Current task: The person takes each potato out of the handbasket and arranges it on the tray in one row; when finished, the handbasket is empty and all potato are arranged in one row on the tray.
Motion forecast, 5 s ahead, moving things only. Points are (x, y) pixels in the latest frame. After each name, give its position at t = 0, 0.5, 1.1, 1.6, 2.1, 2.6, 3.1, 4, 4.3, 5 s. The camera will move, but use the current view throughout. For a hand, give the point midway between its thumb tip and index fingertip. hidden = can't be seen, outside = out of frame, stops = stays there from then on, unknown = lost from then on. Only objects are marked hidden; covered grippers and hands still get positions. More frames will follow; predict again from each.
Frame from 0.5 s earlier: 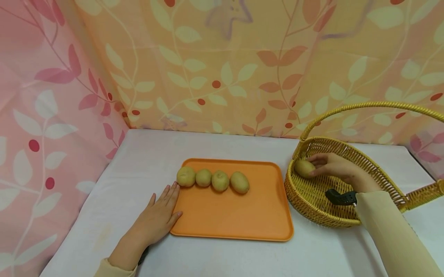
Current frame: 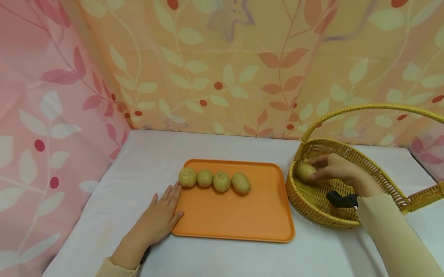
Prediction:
yellow potato: (307, 172) (312, 163) (298, 164) (272, 170) (255, 178) (257, 177) (255, 180) (250, 186) stops
right hand: (309, 171) (315, 163) (301, 165) (273, 171) (255, 179) (258, 178) (256, 179) (254, 184) stops

